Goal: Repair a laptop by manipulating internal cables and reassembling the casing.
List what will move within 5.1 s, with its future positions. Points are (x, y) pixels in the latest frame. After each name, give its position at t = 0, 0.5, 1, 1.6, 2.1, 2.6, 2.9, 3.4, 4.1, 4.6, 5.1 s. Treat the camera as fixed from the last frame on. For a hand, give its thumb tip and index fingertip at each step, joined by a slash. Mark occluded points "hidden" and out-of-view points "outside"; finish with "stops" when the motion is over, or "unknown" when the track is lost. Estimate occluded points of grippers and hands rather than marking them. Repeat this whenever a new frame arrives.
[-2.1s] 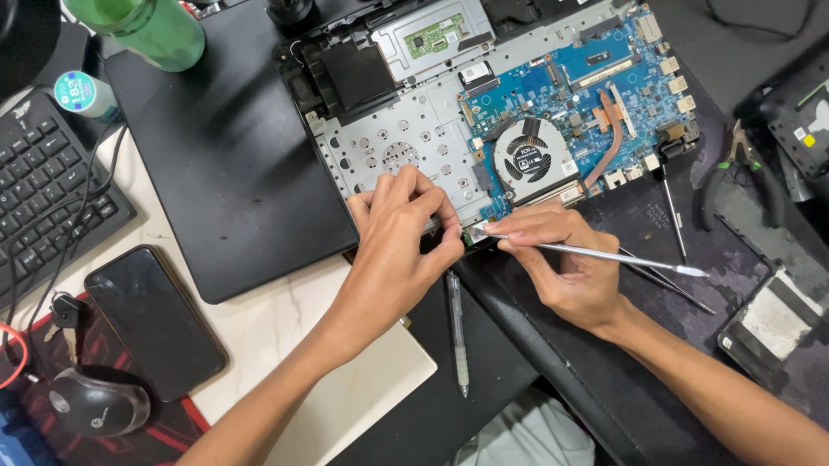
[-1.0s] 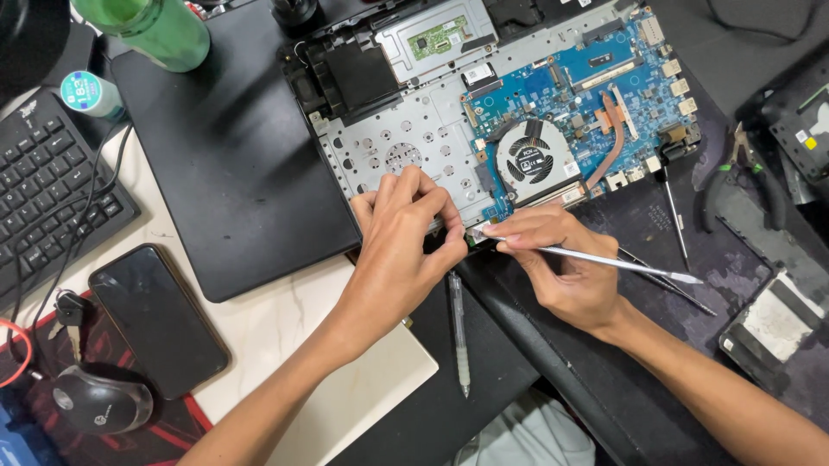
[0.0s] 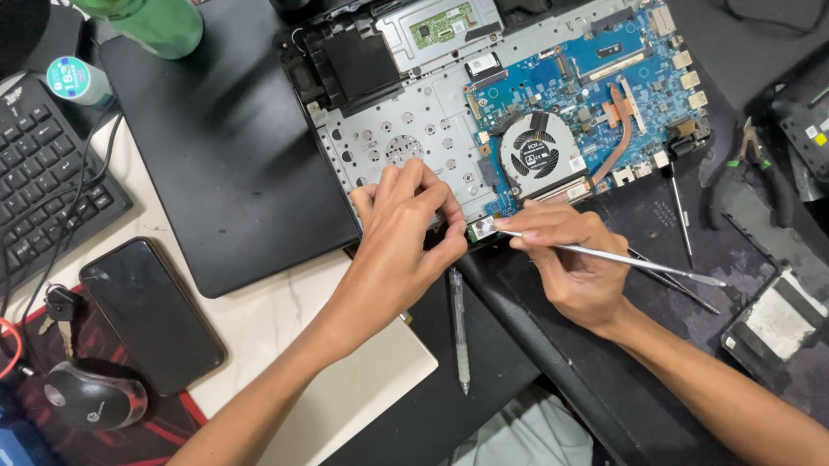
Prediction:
metal spudger: (609, 256) (607, 257) (600, 259) (591, 264) (590, 261) (587, 262) (587, 259) (592, 260) (604, 252) stops
left hand: (460, 237)/(452, 226) (458, 240)/(450, 228) (462, 237)/(451, 228) (462, 240)/(450, 232) (462, 240)/(450, 232) (460, 239)/(451, 230) (462, 237)/(453, 229) (456, 238)/(449, 225) (456, 233)/(449, 226) (458, 235)/(449, 231) (456, 260)/(455, 243)
right hand: (520, 237)/(531, 233) (513, 242)/(530, 236) (509, 246)/(524, 237) (505, 246)/(517, 243) (505, 243)/(516, 240) (505, 241)/(515, 243) (504, 240)/(514, 239) (504, 242)/(518, 238) (513, 237)/(532, 232) (518, 241)/(538, 232) (521, 247)/(540, 236)

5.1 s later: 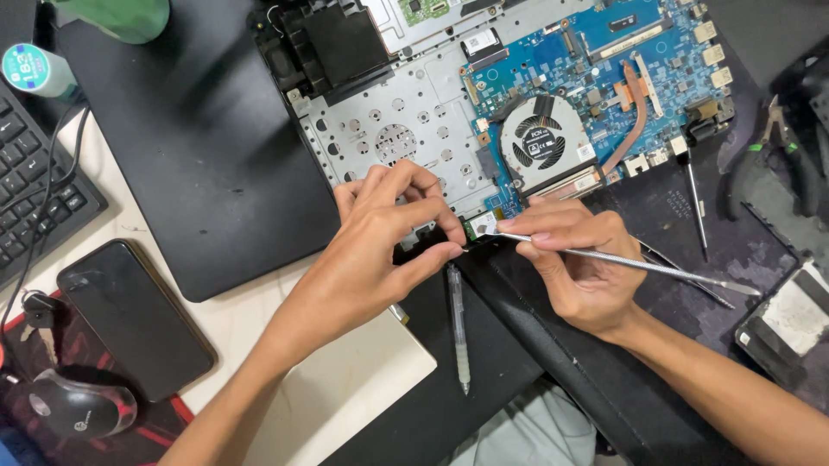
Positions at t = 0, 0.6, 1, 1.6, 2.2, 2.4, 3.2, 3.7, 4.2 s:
metal spudger: (619, 260) (617, 271) (620, 269) (564, 254) (543, 254) (544, 259) stops
thin white antenna cable: (462, 250) (461, 253) (454, 253) (475, 250) (476, 256) (474, 257) (475, 261) stops
left hand: (454, 262)/(452, 243) (455, 268)/(454, 251) (451, 260)/(455, 251) (466, 259)/(457, 245) (465, 268)/(458, 250) stops
right hand: (525, 246)/(546, 236) (522, 256)/(538, 249) (527, 255)/(539, 250) (507, 252)/(514, 240) (483, 266)/(491, 245) (484, 269)/(492, 249) (483, 274)/(488, 253) stops

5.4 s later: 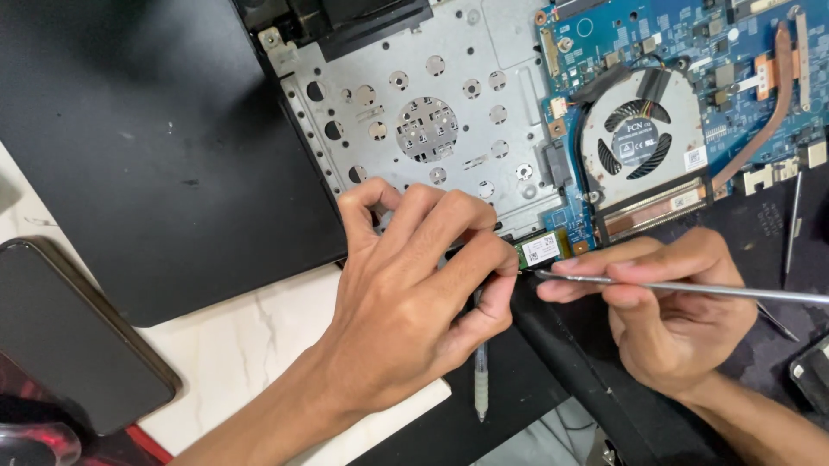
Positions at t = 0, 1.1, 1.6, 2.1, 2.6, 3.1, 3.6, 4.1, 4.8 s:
metal spudger: (693, 287) (682, 304) (683, 314) (676, 320) (674, 338) (669, 345) (654, 365) (633, 368) (674, 320)
thin white antenna cable: (521, 272) (504, 264) hidden hidden hidden hidden hidden hidden hidden
left hand: (511, 289)/(498, 272) (514, 276)/(499, 263) (504, 282)/(497, 268) (502, 287)/(496, 274) (501, 283)/(494, 277) (499, 284)/(492, 278) (499, 287)/(485, 285) (496, 290)/(484, 286) (499, 293)/(493, 273)
right hand: (625, 283)/(630, 266) (600, 282)/(635, 263) (595, 296)/(629, 277) (584, 305)/(597, 284) (570, 305)/(584, 282) (565, 308)/(579, 284) (549, 313)/(565, 296) (538, 315)/(560, 300) (572, 293)/(617, 275)

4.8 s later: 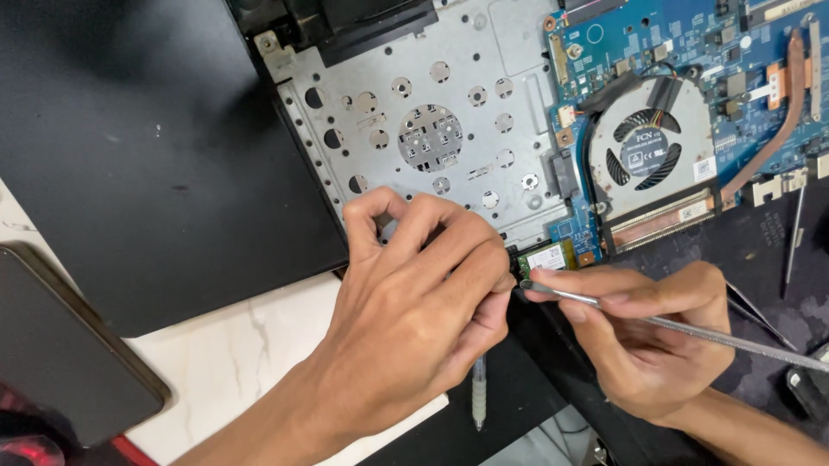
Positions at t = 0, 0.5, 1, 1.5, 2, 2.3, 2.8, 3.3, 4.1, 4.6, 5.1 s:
metal spudger: (680, 329) (671, 328) (675, 328) (676, 330) (672, 348) (669, 358) (686, 324) (707, 324) (739, 327) (709, 359) (605, 339)
thin white antenna cable: hidden hidden hidden hidden hidden hidden hidden (517, 289) (507, 270) stops
left hand: (503, 302)/(497, 282) (502, 299)/(499, 283) (500, 302)/(496, 289) (498, 303)/(490, 294) (495, 301)/(490, 286) (494, 299)/(489, 286) (499, 310)/(492, 285) (501, 311)/(498, 288) (491, 276)/(489, 253) stops
right hand: (576, 299)/(623, 282) (570, 298)/(605, 280) (567, 302)/(609, 285) (566, 302)/(613, 285) (558, 308)/(598, 291) (551, 306)/(601, 293) (584, 285)/(639, 273) (603, 279)/(662, 275) (616, 276)/(678, 267) (636, 293)/(708, 285) (524, 304)/(526, 283)

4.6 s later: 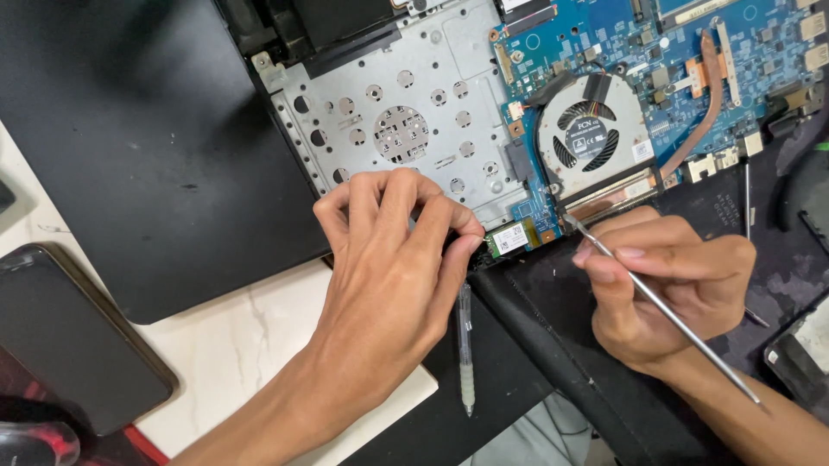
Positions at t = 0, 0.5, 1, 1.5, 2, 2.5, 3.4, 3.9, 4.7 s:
metal spudger: (665, 311) (577, 303) (570, 295) (571, 292) (571, 296) (570, 296) (562, 308) (563, 311) (556, 309)
right hand: (599, 260)/(659, 248) (507, 281)/(505, 257) (526, 258)/(504, 251) (523, 259)/(504, 252) (525, 261)/(504, 251) (525, 262)/(505, 251) (514, 264)/(498, 247) stops

